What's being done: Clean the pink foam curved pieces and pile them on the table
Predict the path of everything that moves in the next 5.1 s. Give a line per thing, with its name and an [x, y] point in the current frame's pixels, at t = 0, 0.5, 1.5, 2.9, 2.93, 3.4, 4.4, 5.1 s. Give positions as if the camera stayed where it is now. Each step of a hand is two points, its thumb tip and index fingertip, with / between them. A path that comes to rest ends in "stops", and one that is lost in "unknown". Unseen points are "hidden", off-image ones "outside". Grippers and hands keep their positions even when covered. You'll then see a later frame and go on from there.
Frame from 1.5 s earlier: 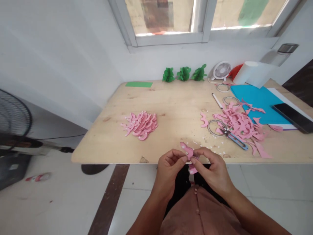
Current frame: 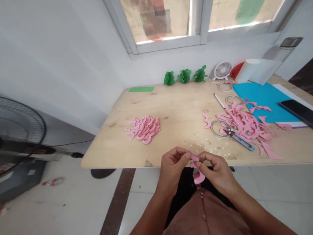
pink foam curved piece stack: [198, 170] [200, 172] [200, 172] [204, 169] [204, 169] [205, 166] [203, 164] [197, 157]
left hand: [192, 154]/[191, 157] [194, 155]/[193, 158] [192, 159]/[198, 158] [181, 152]/[184, 154] [181, 152]/[184, 153] [185, 149]/[188, 150] [195, 151]/[197, 150] [195, 156]/[193, 157]
right hand: [194, 163]/[194, 167] [195, 158]/[193, 163] [199, 161]/[195, 165] [201, 157]/[197, 158] [201, 156]/[197, 157] [203, 154]/[200, 155] [202, 152]/[198, 152] [200, 155]/[196, 150]

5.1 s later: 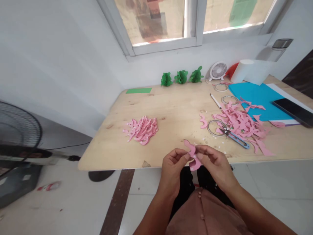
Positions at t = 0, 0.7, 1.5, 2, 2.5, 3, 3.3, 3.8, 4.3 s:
pink foam curved piece stack: [193, 155] [191, 154] [192, 151] [191, 152] [189, 151] stops
right hand: [196, 154]/[192, 149] [195, 157]/[190, 156] [194, 158]/[191, 152] [195, 158]/[191, 156] [194, 159]/[190, 152] [195, 159]/[191, 159] [194, 159]/[192, 160] [194, 160]/[193, 160] [196, 160]/[193, 161]

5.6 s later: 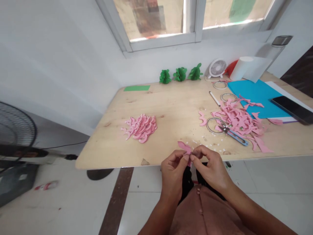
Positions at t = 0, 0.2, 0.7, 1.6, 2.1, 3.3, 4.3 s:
left hand: [189, 156]/[189, 157] [189, 156]/[190, 158] [190, 156]/[190, 157] [190, 155]/[190, 157] [187, 153]/[186, 154] [184, 151]/[185, 151] [183, 148]/[185, 149]
right hand: [194, 157]/[193, 160] [194, 157]/[193, 161] [194, 157]/[192, 160] [194, 158]/[192, 161] [215, 139]/[215, 141] [198, 151]/[195, 152] [189, 154]/[188, 156]

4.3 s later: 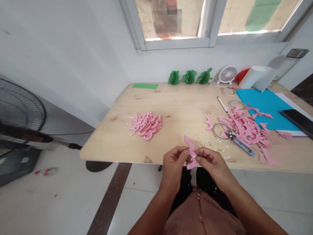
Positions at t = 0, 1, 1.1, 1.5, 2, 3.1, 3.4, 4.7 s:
pink foam curved piece stack: [192, 153] [197, 145] [197, 145] [198, 147] [193, 150] [197, 149] [197, 149] [194, 149]
single pink foam curved piece: hidden hidden hidden hidden hidden [132, 129] [126, 136] [176, 155]
left hand: [190, 150]/[191, 152] [195, 156]/[199, 159] [193, 156]/[197, 159] [182, 151]/[185, 148] [193, 149]/[191, 150] [132, 134]/[132, 133] [128, 142]/[129, 143] [173, 155]/[170, 150]
right hand: [195, 157]/[193, 159] [202, 155]/[198, 155] [202, 154]/[198, 154] [202, 153]/[199, 153] [197, 155]/[195, 155] [198, 155]/[199, 153] [198, 154]/[198, 152] [196, 154]/[196, 157]

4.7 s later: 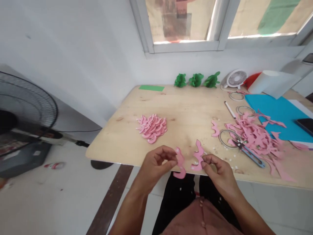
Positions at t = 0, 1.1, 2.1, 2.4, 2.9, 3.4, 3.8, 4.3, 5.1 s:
pink foam curved piece stack: [199, 156] [200, 164] [200, 166] [200, 165] [200, 166] [202, 168] [203, 169] [203, 169] [202, 174]
single pink foam curved piece: [180, 163] [198, 163] [197, 165] [197, 164] [199, 165] [202, 167] [202, 168] [202, 169] [202, 174]
left hand: [178, 163]/[175, 158] [195, 161]/[192, 158] [197, 163]/[194, 157] [197, 163]/[193, 158] [197, 164]/[194, 162] [197, 166]/[197, 153] [197, 167]/[198, 154] [197, 168]/[198, 155] [201, 160]/[200, 156]
right hand: [202, 162]/[201, 165] [202, 168]/[200, 171] [202, 171]/[201, 173] [202, 170]/[200, 171] [204, 163]/[200, 161] [205, 163]/[201, 163] [205, 163]/[202, 165] [205, 163]/[204, 169] [205, 165]/[203, 170]

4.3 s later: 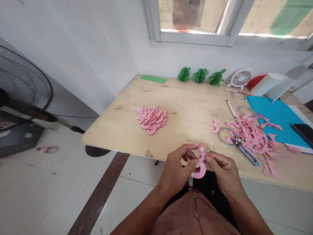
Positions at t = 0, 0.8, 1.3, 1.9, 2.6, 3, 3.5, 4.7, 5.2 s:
pink foam curved piece stack: [202, 163] [201, 167] [200, 166] [201, 169] [201, 168] [201, 166] [200, 167] [203, 175] [205, 180]
single pink foam curved piece: [201, 163] [201, 167] [200, 166] [201, 169] [201, 168] [201, 166] [200, 167] [203, 174] [205, 178]
left hand: [196, 161]/[198, 149] [201, 154]/[200, 150] [202, 153]/[199, 150] [202, 156]/[199, 151] [201, 154]/[198, 153] [195, 155]/[195, 149] [194, 156]/[199, 155] [200, 157]/[200, 150] [199, 158]/[200, 155]
right hand: [204, 157]/[202, 163] [203, 159]/[201, 163] [203, 160]/[201, 165] [203, 160]/[200, 165] [203, 160]/[201, 167] [203, 159]/[200, 163] [202, 162]/[201, 168] [203, 164]/[202, 166] [206, 166]/[203, 167]

